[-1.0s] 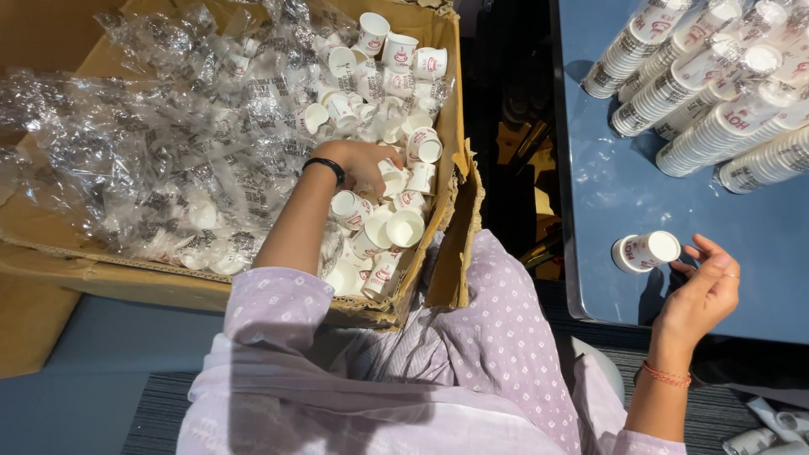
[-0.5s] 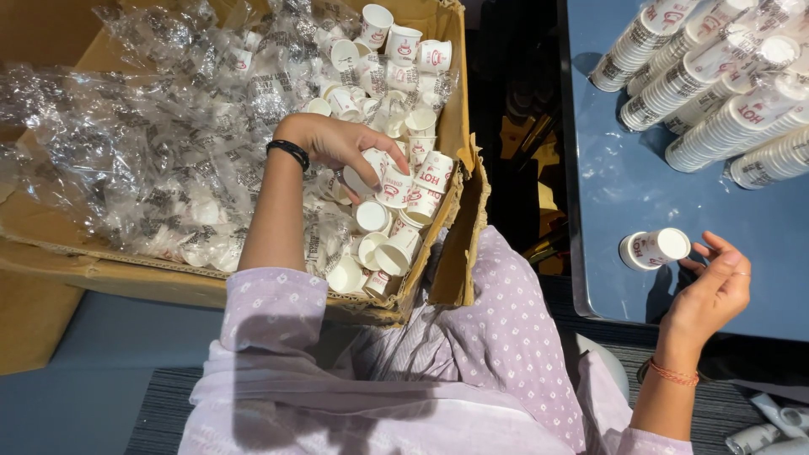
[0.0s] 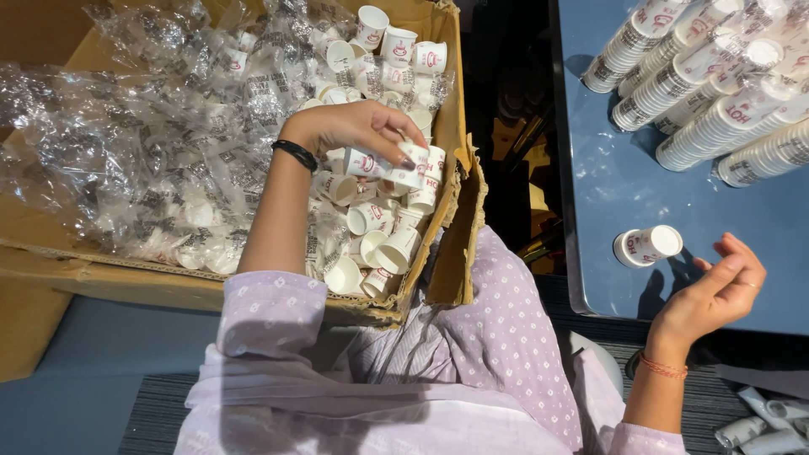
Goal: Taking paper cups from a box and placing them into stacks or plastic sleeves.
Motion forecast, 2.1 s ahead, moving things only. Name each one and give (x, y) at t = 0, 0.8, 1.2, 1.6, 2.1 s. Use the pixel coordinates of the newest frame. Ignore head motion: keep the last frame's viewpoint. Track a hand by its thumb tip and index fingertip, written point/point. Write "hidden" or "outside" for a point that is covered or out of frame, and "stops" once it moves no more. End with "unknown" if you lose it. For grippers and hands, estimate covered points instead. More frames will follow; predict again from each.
white paper cup with red print: (407, 164) (650, 262) (698, 233) (675, 235) (675, 235)
white paper cup with red print: (363, 162) (517, 241) (511, 222) (533, 217) (554, 245)
left hand: (404, 168)/(423, 155) (559, 238)/(568, 228) (541, 211)/(557, 205) (539, 215)/(564, 188) (545, 272)/(581, 192)
right hand: (736, 259)/(716, 244) (620, 277)/(680, 263) (671, 240)/(727, 235) (645, 248)/(709, 235) (554, 263)/(572, 231)

